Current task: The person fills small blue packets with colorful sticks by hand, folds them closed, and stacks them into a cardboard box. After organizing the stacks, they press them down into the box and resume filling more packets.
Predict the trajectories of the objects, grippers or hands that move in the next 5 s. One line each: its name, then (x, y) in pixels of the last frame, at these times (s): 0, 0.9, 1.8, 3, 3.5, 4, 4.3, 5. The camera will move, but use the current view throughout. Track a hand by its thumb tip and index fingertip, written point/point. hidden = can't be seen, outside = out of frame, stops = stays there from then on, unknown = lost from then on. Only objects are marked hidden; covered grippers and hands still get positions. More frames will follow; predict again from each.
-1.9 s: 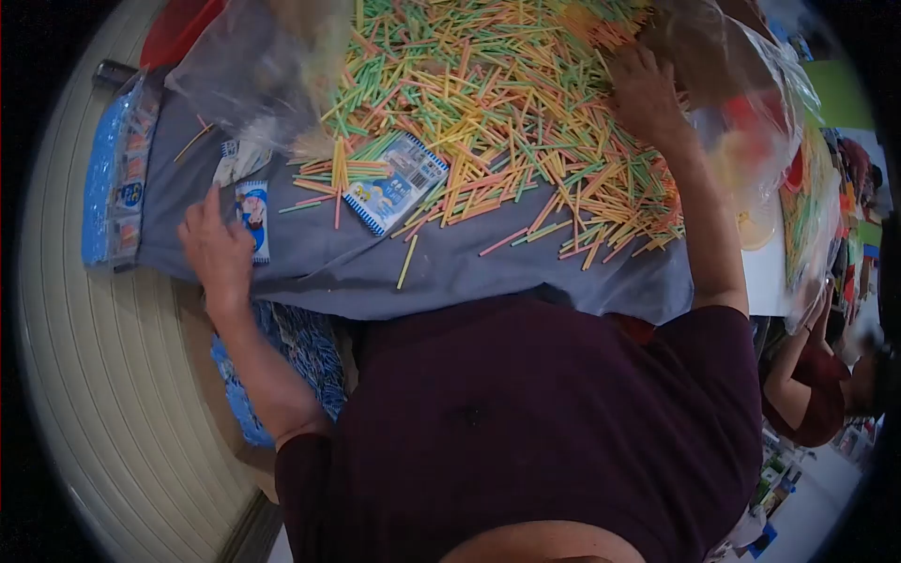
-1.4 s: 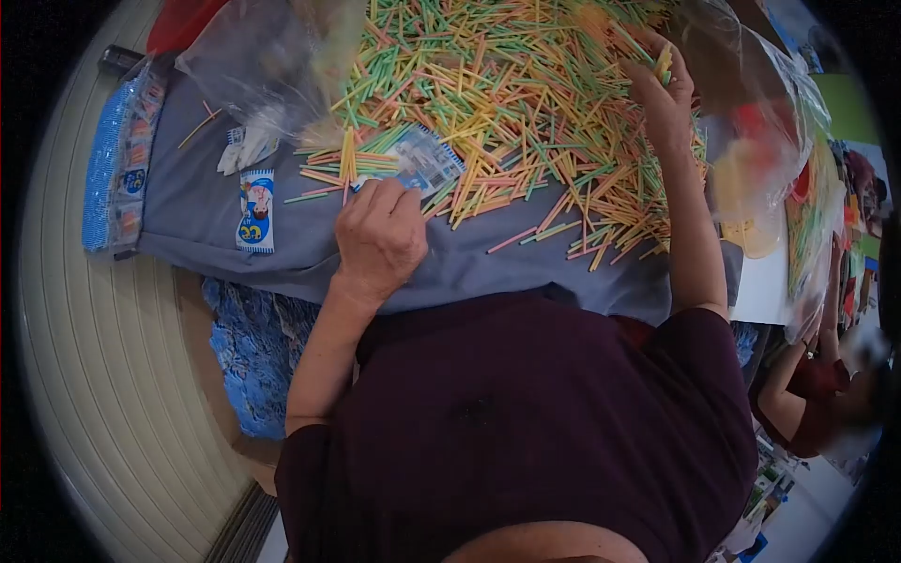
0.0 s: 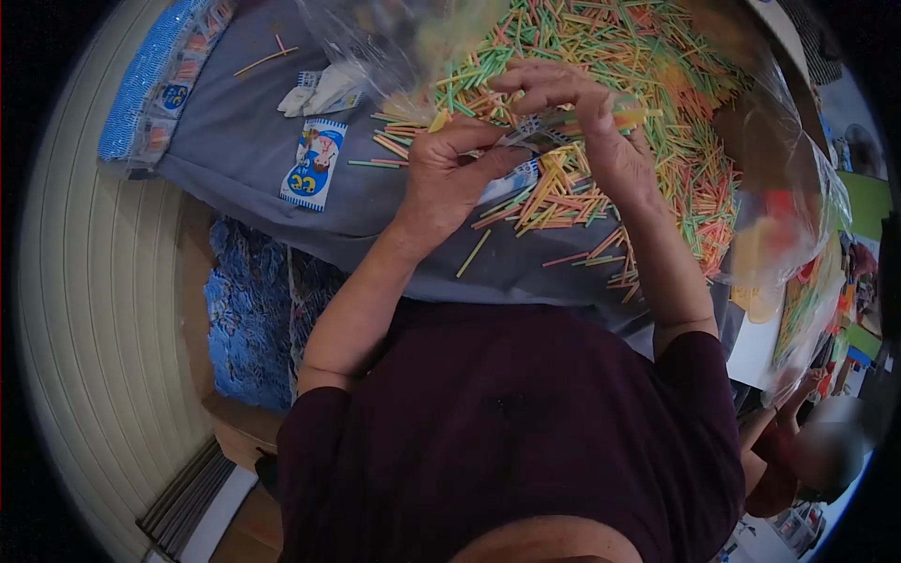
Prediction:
small blue packet: (524, 137) (335, 163) stops
small blue packet: hidden hidden (508, 161) (522, 147) (528, 127) (520, 123) (512, 124) (513, 133)
bunch of colorful sticks: hidden hidden hidden (706, 127) (620, 98) (612, 100) (581, 96) hidden
left hand: (520, 159)/(518, 144) (325, 160)/(316, 139) (491, 186)/(501, 177) (504, 162)/(503, 156) (517, 157)/(504, 144) (508, 150)/(496, 127) (517, 148)/(510, 124) (552, 139)/(551, 124)
right hand: (576, 103)/(515, 103) (672, 162)/(686, 131) (661, 133)/(656, 111) (727, 101)/(673, 114) (612, 78)/(533, 93) (594, 76)/(522, 81) (525, 87)/(488, 76) (537, 151)/(490, 67)

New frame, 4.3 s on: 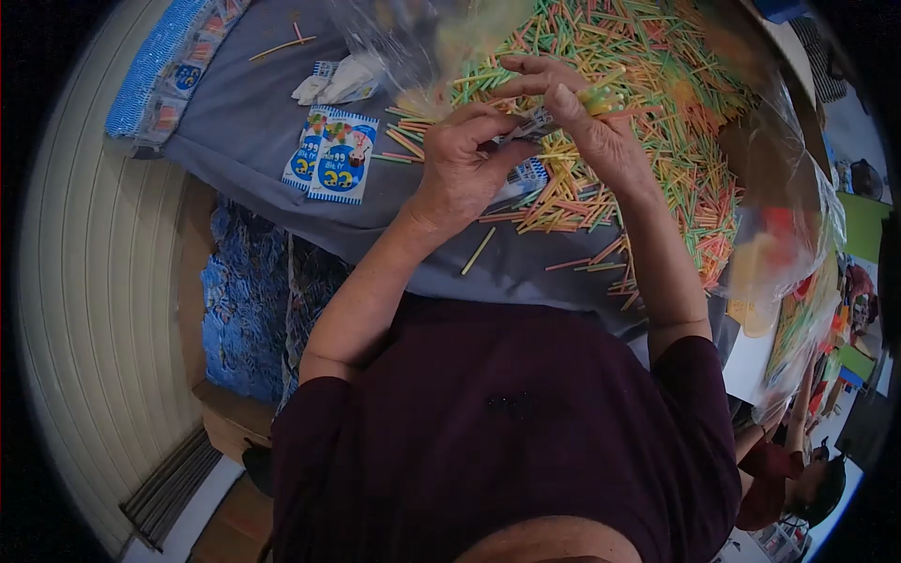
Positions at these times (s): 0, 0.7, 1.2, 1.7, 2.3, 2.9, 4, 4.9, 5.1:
small blue packet: (527, 127) (528, 136) (524, 179) (519, 199) (505, 198) (502, 195) (499, 200) stops
left hand: (530, 151)/(525, 126) (565, 144)/(565, 130) (518, 188)/(518, 161) (481, 194)/(499, 181) (474, 198)/(485, 184) (469, 194)/(484, 180) (472, 196)/(480, 182) (475, 198)/(483, 185) (478, 201)/(482, 187)
right hand: (547, 91)/(509, 78) (555, 153)/(511, 69) (546, 186)/(534, 151) (536, 196)/(521, 125) (522, 201)/(497, 133) (529, 191)/(517, 128) (520, 204)/(503, 134) (508, 211)/(498, 136) (509, 210)/(494, 140)

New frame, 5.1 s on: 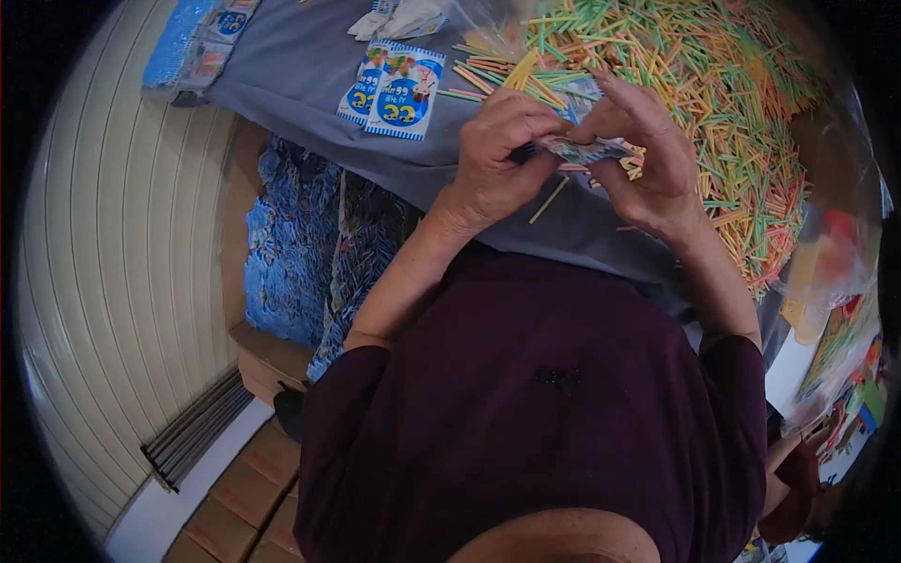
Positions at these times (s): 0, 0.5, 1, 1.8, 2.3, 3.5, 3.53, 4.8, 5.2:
small blue packet: (580, 149) (394, 86) stops
small blue packet: hidden hidden (603, 119) (592, 111) (584, 112) (651, 80) (651, 79) (432, 89) (423, 98)
bunch of colorful sticks: hidden hidden hidden hidden (801, 108) (774, 81) (773, 81) hidden hidden
left hand: (554, 146)/(561, 130) (395, 94)/(376, 65) (578, 148)/(589, 121) (577, 135)/(587, 128) (554, 129)/(562, 125) (630, 96)/(625, 80) (633, 96)/(627, 80) (450, 82)/(456, 41) (569, 149)/(574, 140)
right hand: (589, 158)/(583, 73) (644, 167)/(636, 129) (758, 196)/(779, 163) (750, 109)/(760, 95) (776, 90)/(768, 79) (784, 44)/(691, 17) (772, 41)/(681, 17) (743, 88)/(756, 84) (746, 87)/(754, 76)

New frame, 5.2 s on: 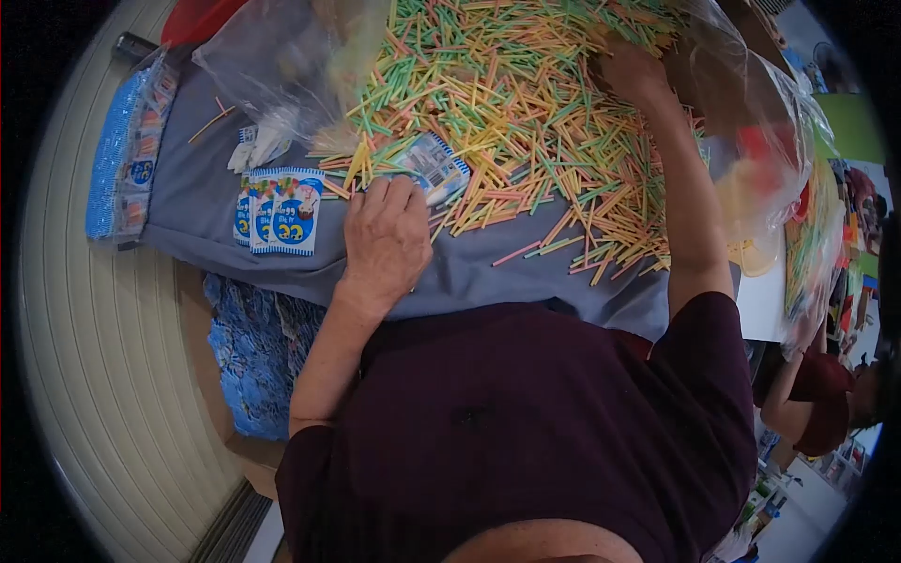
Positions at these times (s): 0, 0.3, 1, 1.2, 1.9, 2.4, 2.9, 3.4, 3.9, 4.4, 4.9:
small blue packet: (428, 172) (428, 172) (409, 183) (415, 180) (427, 177) (427, 177) (412, 180) (412, 183) (434, 137) (449, 128) (409, 145)
bunch of colorful sticks: hidden hidden (646, 56) (618, 59) (562, 126) (583, 115) (531, 123) (502, 136) (505, 95) (505, 83) hidden
left hand: (416, 214)/(417, 204) (420, 211)/(421, 199) (426, 217)/(419, 192) (427, 213)/(427, 193) (435, 215)/(434, 194) (426, 204)/(431, 193) (406, 205)/(410, 194) (404, 212)/(407, 200) (441, 163)/(430, 156) (458, 147)/(453, 129) (450, 158)/(447, 128)
right hand: (598, 58)/(605, 42) (612, 68)/(615, 44) (614, 51)/(606, 59) (582, 46)/(555, 57) (523, 119)/(496, 112) (566, 95)/(509, 72) (526, 89)/(455, 104) (502, 108)/(425, 124) (454, 95)/(394, 96) (447, 103)/(404, 105) (405, 113)/(380, 110)

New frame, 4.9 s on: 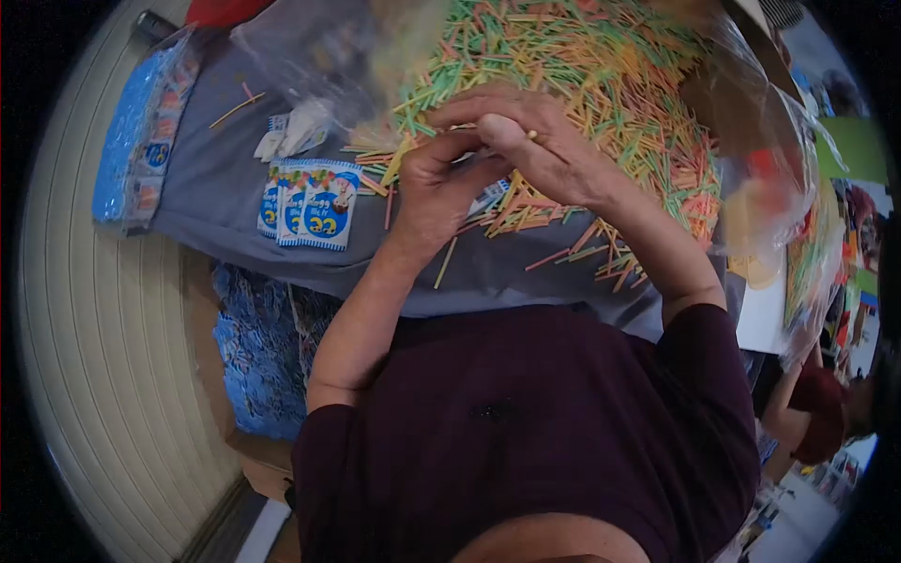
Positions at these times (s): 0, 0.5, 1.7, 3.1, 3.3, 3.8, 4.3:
small blue packet: (472, 148) (461, 210) (325, 197) (326, 209) stops
small blue packet: hidden hidden (450, 189) (470, 189) (471, 184) (465, 183) (457, 188)
bunch of colorful sticks: hidden hidden hidden (688, 147) (691, 149) (651, 161) (661, 158)
left hand: (503, 164)/(502, 135) (476, 221)/(477, 197) (320, 182)/(312, 174) (459, 222)/(462, 211) (466, 213)/(468, 201) (457, 217)/(461, 206) (448, 221)/(453, 218)
right hand: (487, 118)/(445, 110) (507, 222)/(484, 118) (667, 215)/(685, 177) (656, 129)/(651, 109) (685, 118)/(660, 103) (618, 143)/(610, 139) (638, 135)/(619, 138)

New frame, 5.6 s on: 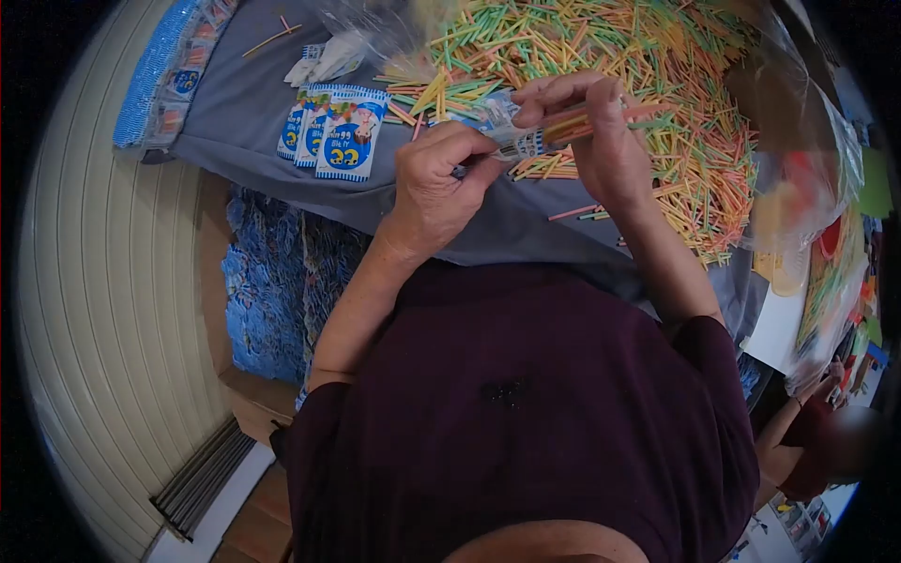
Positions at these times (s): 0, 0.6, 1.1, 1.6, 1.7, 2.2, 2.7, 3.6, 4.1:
small blue packet: (507, 144) (528, 107) (565, 68) (503, 99) (485, 111) (457, 154) (327, 123) (339, 129) (339, 129)
bunch of colorful sticks: (598, 121) (587, 83) hidden hidden hidden hidden hidden hidden hidden
left hand: (504, 160)/(493, 150) (529, 118)/(534, 101) (556, 58)/(564, 54) (494, 114)/(487, 88) (474, 121)/(468, 98) (450, 161)/(441, 139) (333, 130)/(318, 116) (480, 176)/(490, 135) (486, 162)/(489, 148)
right hand: (605, 81)/(535, 102) (534, 82)/(479, 47) (639, 9)/outside (522, 114)/(500, 43) (510, 117)/(496, 46) (485, 154)/(447, 140) (595, 182)/(582, 159) (687, 208)/(688, 189) (684, 149)/(676, 118)

